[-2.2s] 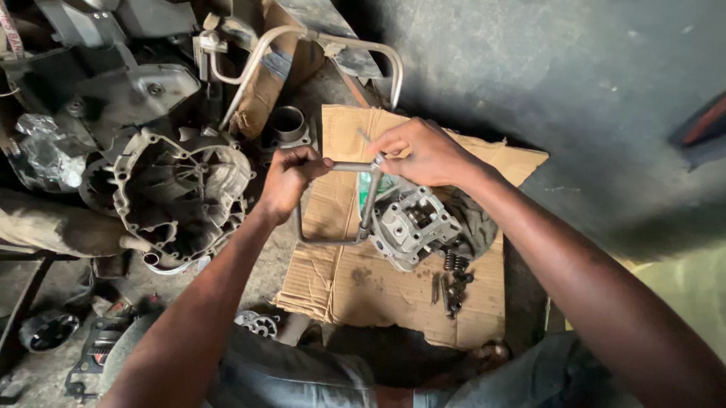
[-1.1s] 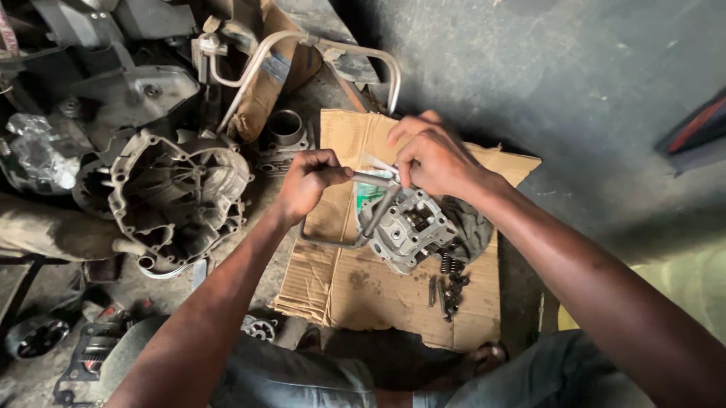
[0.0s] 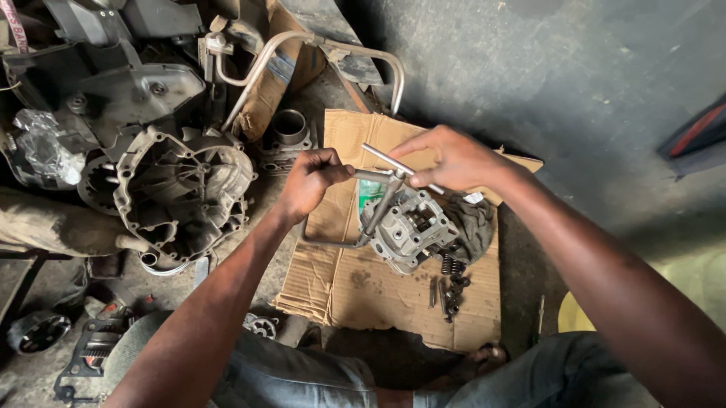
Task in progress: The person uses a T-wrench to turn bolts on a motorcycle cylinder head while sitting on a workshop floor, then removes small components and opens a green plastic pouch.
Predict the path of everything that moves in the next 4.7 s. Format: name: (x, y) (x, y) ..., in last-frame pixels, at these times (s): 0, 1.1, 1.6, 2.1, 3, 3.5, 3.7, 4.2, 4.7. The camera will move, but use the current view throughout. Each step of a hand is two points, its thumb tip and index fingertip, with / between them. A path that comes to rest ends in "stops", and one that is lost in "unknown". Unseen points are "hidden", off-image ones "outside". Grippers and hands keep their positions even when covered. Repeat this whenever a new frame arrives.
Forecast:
left hand: (350, 171)/(337, 182) (351, 171)/(336, 183) (349, 173)/(340, 184) (361, 181)/(345, 190) (361, 180)/(342, 190) (361, 181)/(343, 191) (359, 175)/(343, 187) stops
right hand: (411, 186)/(391, 161) (400, 136)/(391, 162) (399, 147)/(401, 190) (407, 144)/(431, 191) (408, 145)/(404, 128) (405, 138)/(422, 182) (424, 123)/(424, 131) (417, 182)/(399, 161) (416, 140)/(417, 147)

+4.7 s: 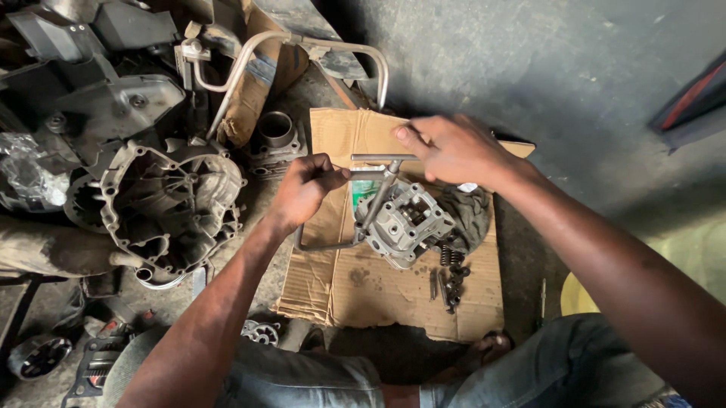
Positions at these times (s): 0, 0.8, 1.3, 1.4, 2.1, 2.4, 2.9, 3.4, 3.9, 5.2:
right hand: (402, 134)/(404, 141) (390, 127)/(414, 171) (403, 119)/(422, 166) (408, 120)/(421, 148) (410, 101)/(408, 145) (405, 116)/(391, 158) (418, 172)/(395, 171) (397, 211)/(399, 191) (367, 212)/(373, 207) (367, 205)/(371, 194)

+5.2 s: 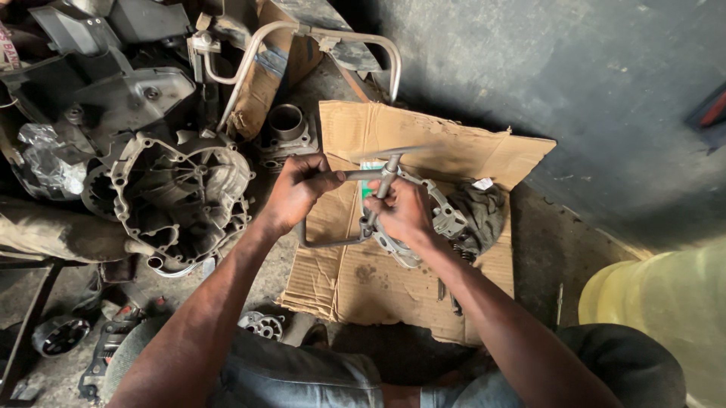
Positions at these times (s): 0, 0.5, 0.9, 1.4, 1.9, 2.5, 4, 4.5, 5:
left hand: (342, 177)/(323, 190) (340, 180)/(325, 191) (337, 179)/(323, 190) (335, 175)/(317, 190) (331, 162)/(329, 185) stops

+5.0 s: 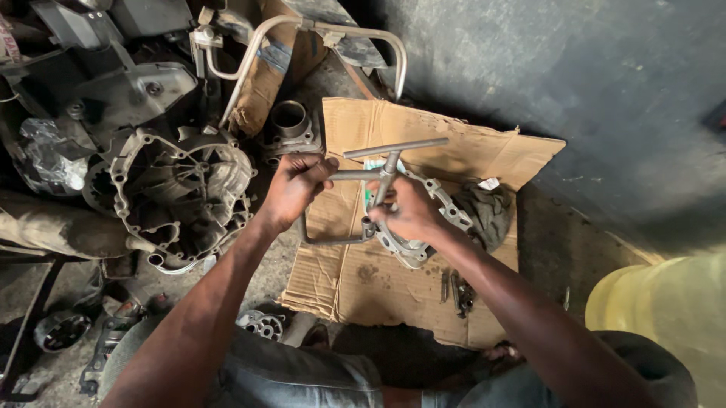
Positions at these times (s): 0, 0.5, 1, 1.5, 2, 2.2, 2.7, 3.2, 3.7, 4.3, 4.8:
right hand: (369, 213)/(370, 188) (371, 208)/(374, 194) (371, 204)/(380, 193) (373, 201)/(379, 189) (371, 200)/(373, 187) (365, 205)/(372, 173) (364, 203)/(371, 167) (371, 201)/(371, 163) (378, 202)/(369, 158) (373, 202)/(375, 164) (378, 202)/(371, 159)

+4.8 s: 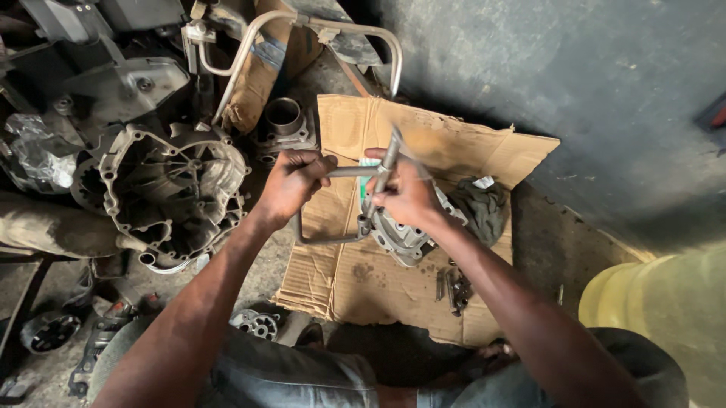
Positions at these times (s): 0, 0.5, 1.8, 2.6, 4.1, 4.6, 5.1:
right hand: (374, 199)/(366, 156) (369, 203)/(366, 151) (365, 202)/(367, 165) (384, 200)/(376, 148) (369, 92)/(392, 120) (395, 58)/(412, 92) (398, 42)/(419, 103)

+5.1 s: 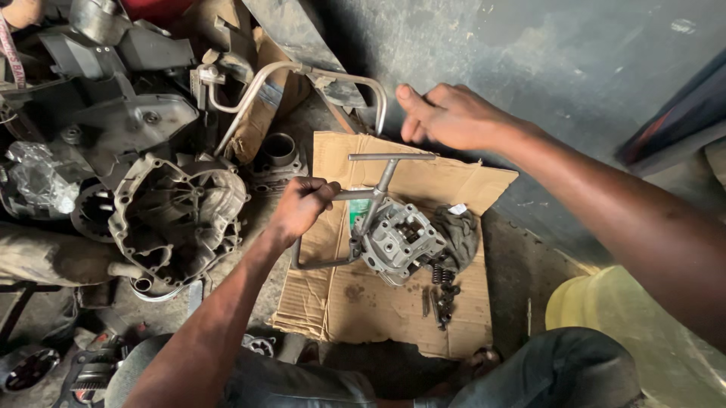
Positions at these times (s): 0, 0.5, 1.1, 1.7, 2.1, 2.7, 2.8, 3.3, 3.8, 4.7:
metal C-frame valve spring compressor with T-handle: (364, 195) (372, 206) (368, 201) (364, 197) (369, 204) stops
left hand: (336, 188)/(330, 208) (343, 197)/(338, 214) (342, 192)/(336, 211) (337, 189)/(335, 206) (338, 198)/(339, 210) (343, 194)/(337, 213) stops
right hand: (400, 94)/(412, 138) (393, 94)/(401, 123) (408, 98)/(412, 125) (411, 111)/(404, 144) (393, 143)/(407, 127) (417, 173)/(397, 153) (416, 181)/(402, 179) (418, 185)/(406, 179) (418, 185)/(406, 183) (414, 193)/(394, 167)

